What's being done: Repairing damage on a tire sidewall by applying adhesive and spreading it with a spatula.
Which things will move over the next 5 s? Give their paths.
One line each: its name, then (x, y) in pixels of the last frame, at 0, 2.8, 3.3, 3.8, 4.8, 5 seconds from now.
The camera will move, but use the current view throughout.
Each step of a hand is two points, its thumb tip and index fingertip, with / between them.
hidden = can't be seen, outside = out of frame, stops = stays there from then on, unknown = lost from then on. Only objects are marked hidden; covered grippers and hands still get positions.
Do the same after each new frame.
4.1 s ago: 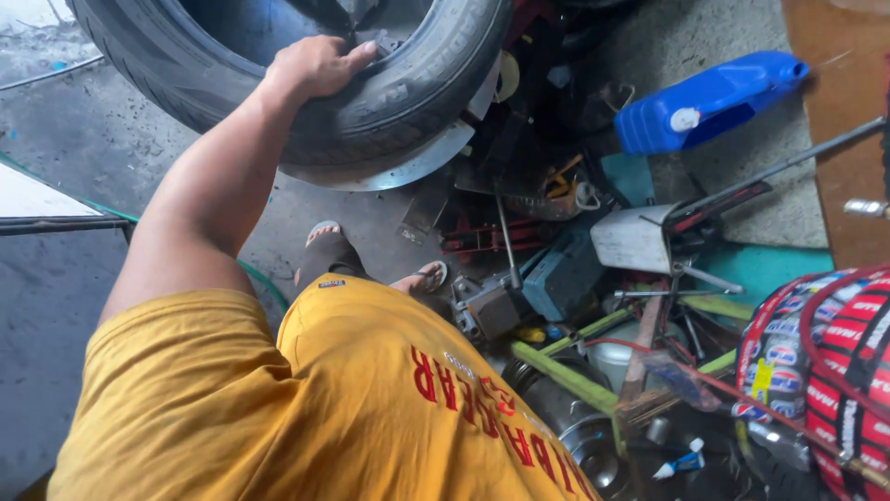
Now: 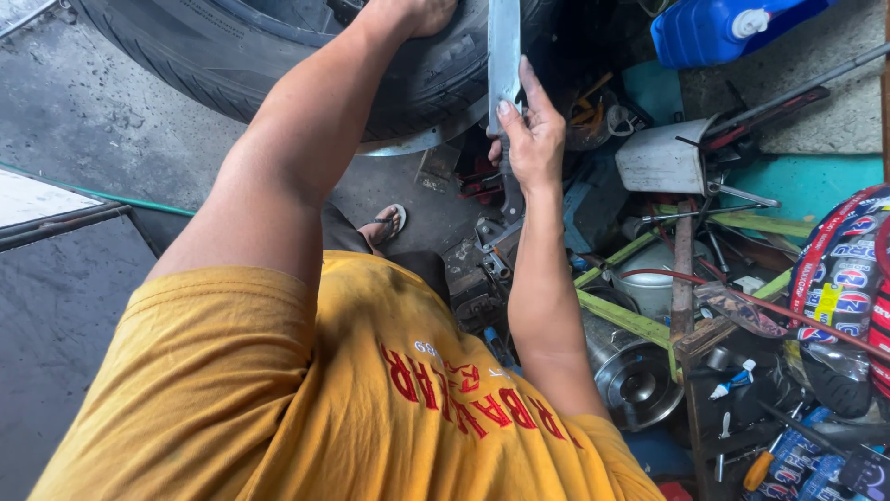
large kitchen knife with dark handle: (505, 86) (498, 81) (495, 91) (486, 83) (487, 77) (489, 63)
right hand: (501, 103)/(524, 61) (499, 103)/(517, 58) (494, 120)/(513, 76) (486, 108)/(505, 63) (488, 102)/(508, 58) (490, 88)/(509, 43)

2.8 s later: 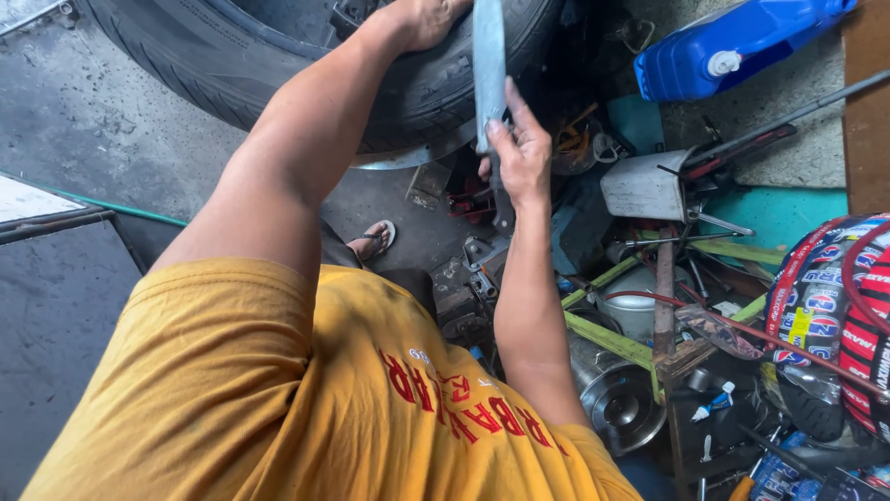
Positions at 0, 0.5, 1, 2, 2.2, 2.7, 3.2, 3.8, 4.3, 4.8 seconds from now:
large kitchen knife with dark handle: (491, 100) (488, 110) (480, 102) (480, 96) (483, 83) (476, 107) (474, 129) (513, 158) (477, 151) (476, 140)
right hand: (491, 121)/(509, 81) (486, 136)/(505, 96) (479, 125)/(498, 85) (481, 119)/(501, 80) (484, 106)/(502, 66) (476, 129)/(496, 88) (474, 157)/(493, 120) (500, 200)/(508, 183) (476, 198)/(490, 166) (477, 183)/(488, 154)

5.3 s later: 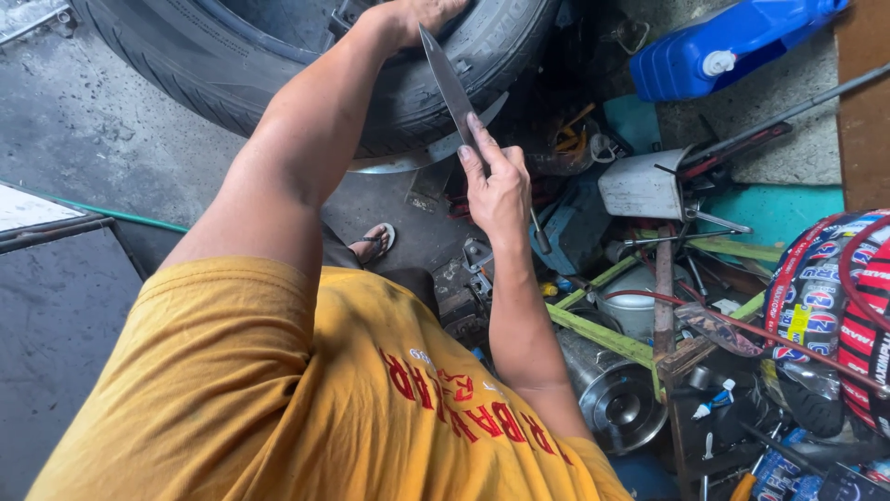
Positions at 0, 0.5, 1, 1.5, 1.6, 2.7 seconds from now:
large kitchen knife with dark handle: (460, 111) (450, 100) (447, 87) (459, 77) (458, 70) (450, 110)
left hand: (460, 5)/outside outside/(457, 16) outside/(440, 11) outside/(457, 18) outside/(458, 18) outside/(439, 15)
right hand: (461, 153)/(471, 118) (452, 142)/(465, 108) (453, 130)/(467, 93) (458, 117)/(473, 82) (457, 111)/(472, 78) (451, 152)/(499, 106)

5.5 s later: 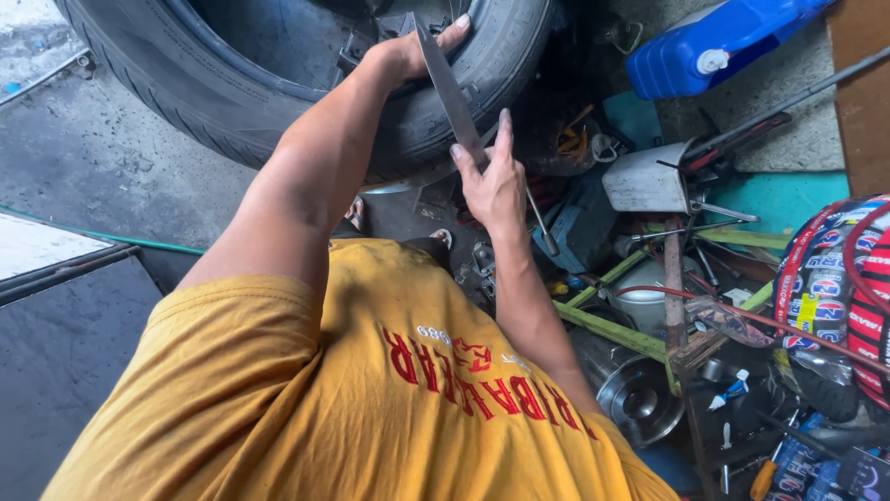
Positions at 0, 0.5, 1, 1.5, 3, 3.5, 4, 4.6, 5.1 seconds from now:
large kitchen knife with dark handle: (458, 111) (458, 89) (456, 107) (465, 86) (492, 112) (487, 127) (503, 107) (462, 119) (460, 119)
right hand: (456, 145)/(509, 107) (455, 130)/(510, 94) (454, 143)/(508, 106) (460, 130)/(512, 93) (494, 126)/(498, 143) (484, 140)/(486, 155) (496, 148)/(511, 122) (466, 175)/(477, 139) (460, 175)/(473, 140)

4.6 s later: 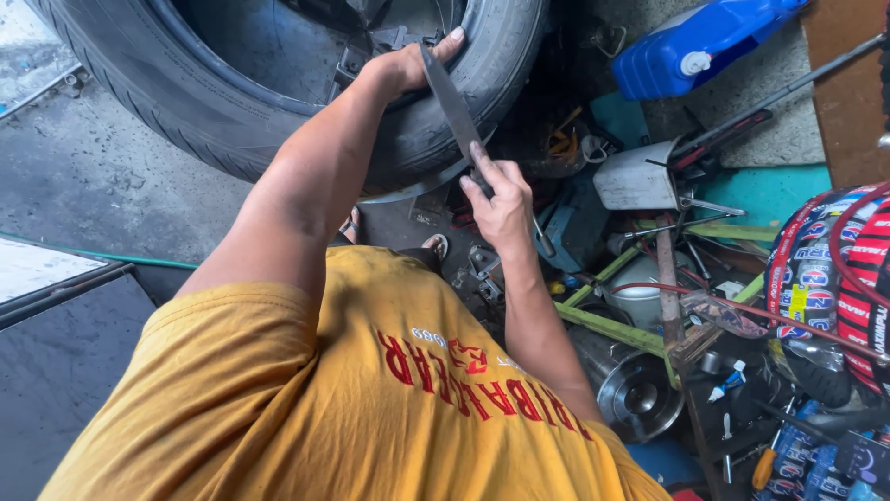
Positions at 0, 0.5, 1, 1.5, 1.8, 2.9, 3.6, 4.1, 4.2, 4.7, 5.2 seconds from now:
large kitchen knife with dark handle: (462, 128) (459, 128) (456, 113) (453, 118) (452, 108) (456, 113) (457, 101) (462, 108) (460, 106) (462, 107) (456, 119)
left hand: (466, 29)/(437, 57) (467, 26)/(436, 56) (466, 25)/(440, 52) (465, 24)/(438, 55) (465, 25)/(439, 54) (466, 28)/(438, 56) (465, 28)/(447, 56) (468, 29)/(439, 62) (468, 29)/(437, 58) (453, 70)/(438, 51) (467, 24)/(439, 56)
right hand: (467, 182)/(476, 146) (460, 182)/(472, 148) (459, 169)/(470, 131) (455, 177)/(468, 137) (451, 167)/(462, 125) (452, 167)/(464, 123) (448, 164)/(464, 120) (452, 165)/(469, 123) (452, 167)/(469, 125) (454, 164)/(473, 124) (453, 172)/(469, 131)

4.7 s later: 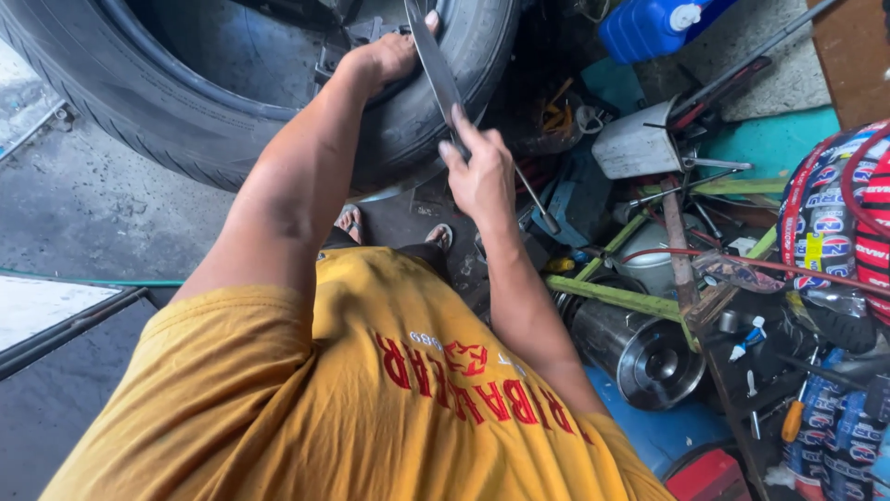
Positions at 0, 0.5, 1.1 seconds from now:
large kitchen knife with dark handle: (444, 89) (439, 102) (504, 96)
left hand: (430, 52)/(414, 33) (438, 2)/(415, 39) (435, 1)/(405, 42)
right hand: (442, 150)/(457, 106) (442, 157)/(453, 114) (506, 114)/(502, 105)

